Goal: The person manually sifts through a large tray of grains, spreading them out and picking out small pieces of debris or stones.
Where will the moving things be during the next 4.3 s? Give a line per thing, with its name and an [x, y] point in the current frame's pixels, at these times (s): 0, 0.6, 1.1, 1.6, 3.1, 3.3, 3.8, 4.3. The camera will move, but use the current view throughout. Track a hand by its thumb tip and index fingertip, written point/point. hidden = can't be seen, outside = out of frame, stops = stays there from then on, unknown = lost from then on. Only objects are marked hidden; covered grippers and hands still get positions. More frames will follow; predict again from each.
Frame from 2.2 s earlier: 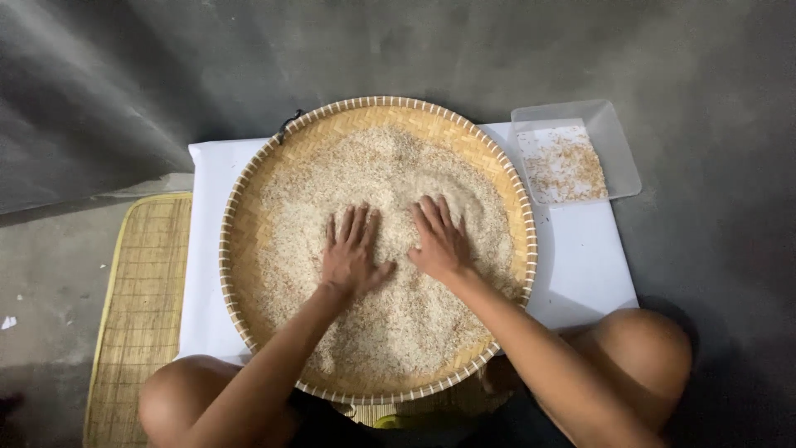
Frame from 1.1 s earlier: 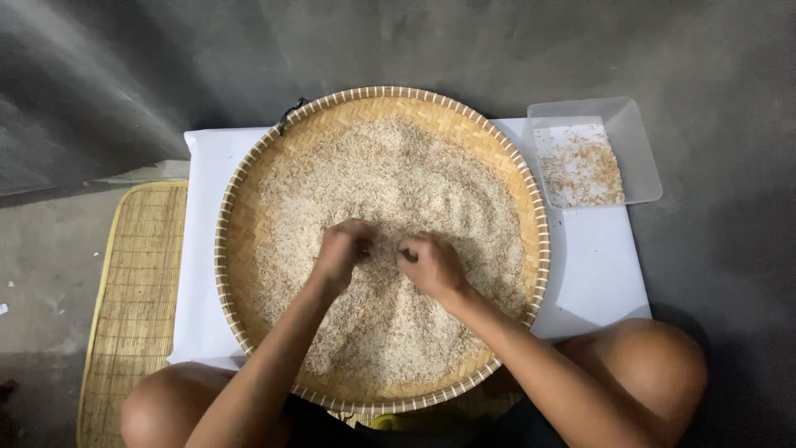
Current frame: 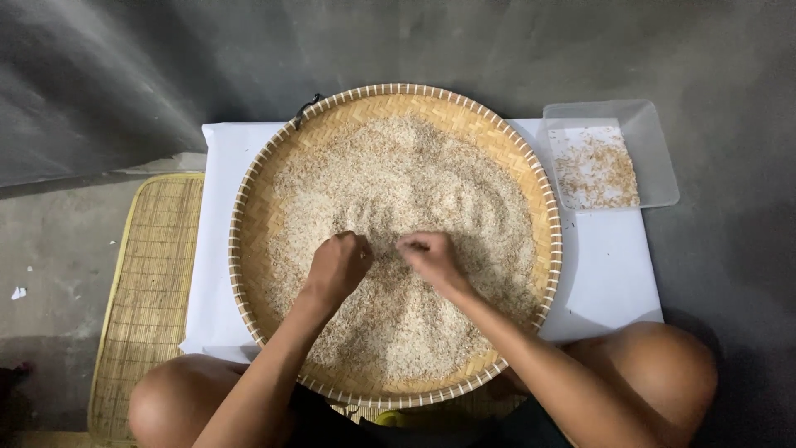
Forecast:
left hand: [366, 260]/[367, 260] [375, 244]/[373, 249] [389, 259]/[392, 259] [374, 230]/[376, 231] [367, 232]/[373, 233] [388, 239]/[393, 251] [390, 241]/[396, 248] [387, 242]/[389, 237]
right hand: [402, 249]/[396, 245] [410, 242]/[408, 238] [412, 261]/[407, 258] [403, 269]/[406, 264] [410, 257]/[404, 259] [426, 246]/[417, 242] [412, 236]/[408, 232] [417, 248]/[408, 244]

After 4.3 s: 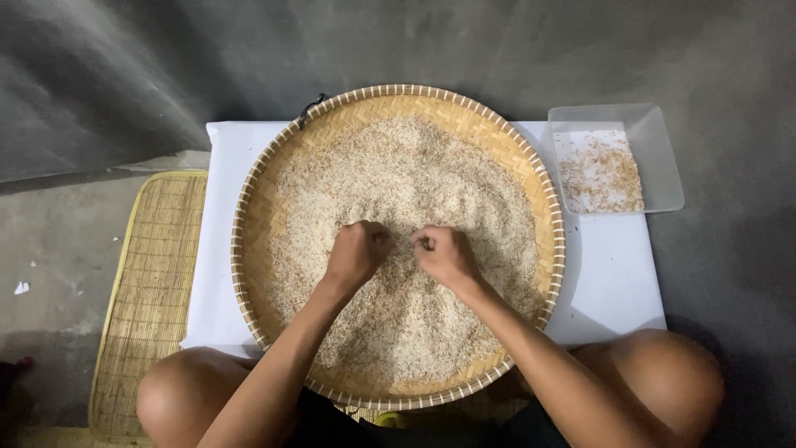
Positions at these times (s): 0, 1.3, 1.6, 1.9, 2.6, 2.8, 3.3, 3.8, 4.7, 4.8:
left hand: [389, 243]/[391, 238] [385, 255]/[390, 259] [386, 263]/[385, 266] [381, 231]/[385, 235] [379, 223]/[383, 234] [383, 225]/[387, 236] [379, 217]/[386, 229] [374, 213]/[389, 228] stops
right hand: [419, 249]/[410, 245] [418, 257]/[408, 254] [423, 263]/[415, 262] [413, 273]/[415, 269] [399, 272]/[399, 273] [398, 270]/[401, 268] [417, 247]/[410, 252] [393, 280]/[395, 281] [394, 267]/[395, 266] [406, 258]/[401, 256]

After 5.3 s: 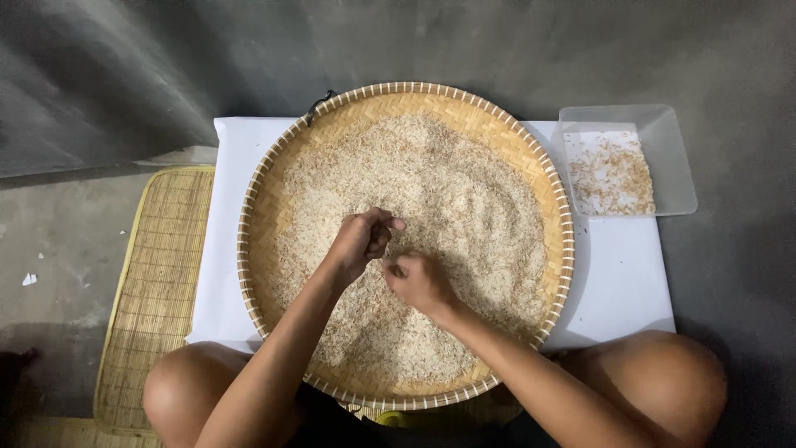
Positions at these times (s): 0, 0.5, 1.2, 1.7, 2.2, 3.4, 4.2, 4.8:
left hand: [387, 213]/[399, 225] [387, 213]/[401, 223] [389, 209]/[402, 219] [400, 224]/[403, 226] [396, 248]/[395, 249] [401, 245]/[399, 243] [383, 221]/[387, 227] [389, 243]/[392, 244]
right hand: [382, 268]/[387, 268] [385, 281]/[382, 278] [383, 281]/[382, 279] [446, 242]/[435, 232] [431, 255]/[424, 249] [430, 245]/[422, 241] [416, 240]/[417, 234] [461, 226]/[454, 222]

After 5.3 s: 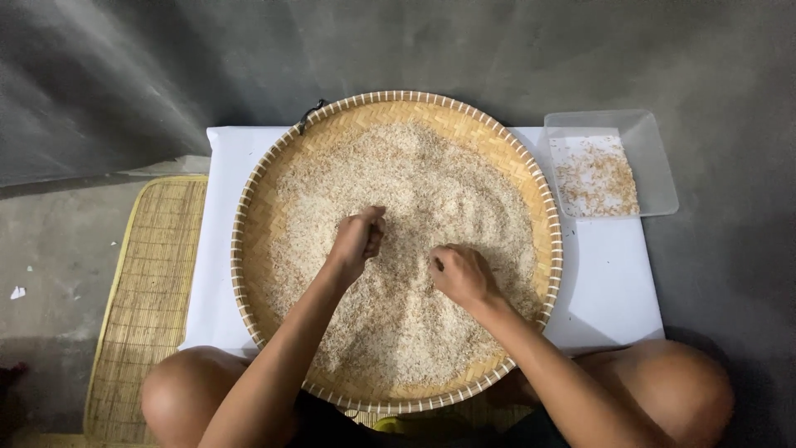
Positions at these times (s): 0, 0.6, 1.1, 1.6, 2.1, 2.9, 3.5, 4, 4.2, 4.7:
left hand: [381, 210]/[381, 229] [395, 221]/[396, 230] [395, 272]/[398, 274] [400, 268]/[399, 263] [370, 227]/[382, 227] [363, 220]/[377, 213] [359, 218]/[369, 212] stops
right hand: [435, 265]/[432, 263] [415, 272]/[414, 270] [433, 247]/[433, 247] [416, 279]/[414, 273] [420, 260]/[414, 260] [419, 264]/[417, 261] [410, 298]/[408, 303] [417, 283]/[409, 278] [415, 288]/[413, 288] [424, 250]/[432, 255]

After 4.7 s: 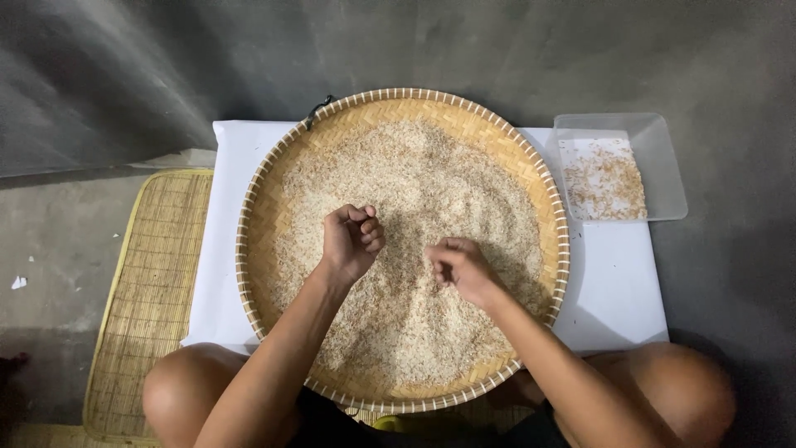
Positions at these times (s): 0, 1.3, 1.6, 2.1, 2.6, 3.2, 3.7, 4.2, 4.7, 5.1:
pile of rice grains: [408, 253] [408, 253] [408, 253] [408, 253] [408, 253] [408, 253] [408, 253] [425, 258] [413, 257] [406, 252]
left hand: [362, 214]/[370, 209] [394, 253]/[401, 252] [400, 256]/[402, 257] [392, 224]/[399, 230] [389, 279]/[397, 273] [416, 211]/[415, 221] [624, 106]/[607, 102] [336, 181]/[320, 171] [395, 211]/[378, 192] [350, 163]/[332, 143]
right hand: [427, 249]/[435, 254] [419, 267]/[417, 261] [421, 266]/[418, 257] [404, 275]/[405, 270] [418, 257]/[418, 255] [486, 221]/[482, 220] [642, 154]/[637, 141] [517, 204]/[521, 186] [441, 220]/[450, 205] [473, 183]/[481, 161]

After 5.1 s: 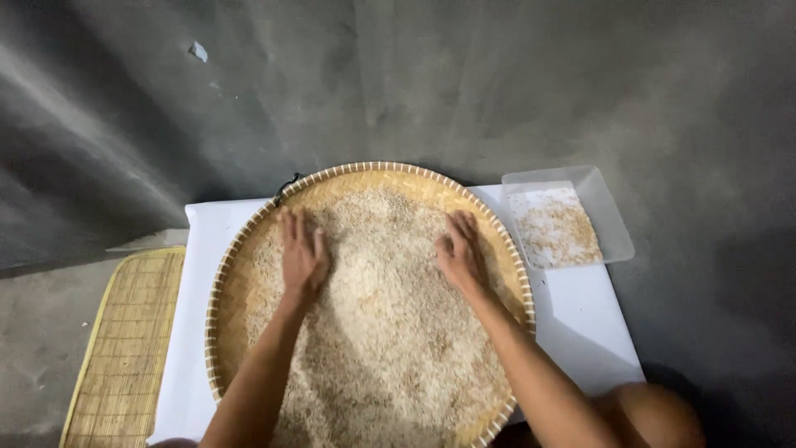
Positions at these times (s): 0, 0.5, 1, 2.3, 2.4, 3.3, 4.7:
left hand: [321, 226]/[303, 207] [385, 237]/[380, 230] [391, 429]/[384, 335] [372, 267]/[369, 256] [342, 265]/[354, 253] [389, 263]/[390, 262] [370, 322]/[361, 269]
right hand: [439, 238]/[446, 216] [407, 256]/[410, 249] [441, 418]/[419, 317] [400, 285]/[400, 252] [432, 263]/[427, 238] [408, 290]/[405, 266] [397, 345]/[402, 279]

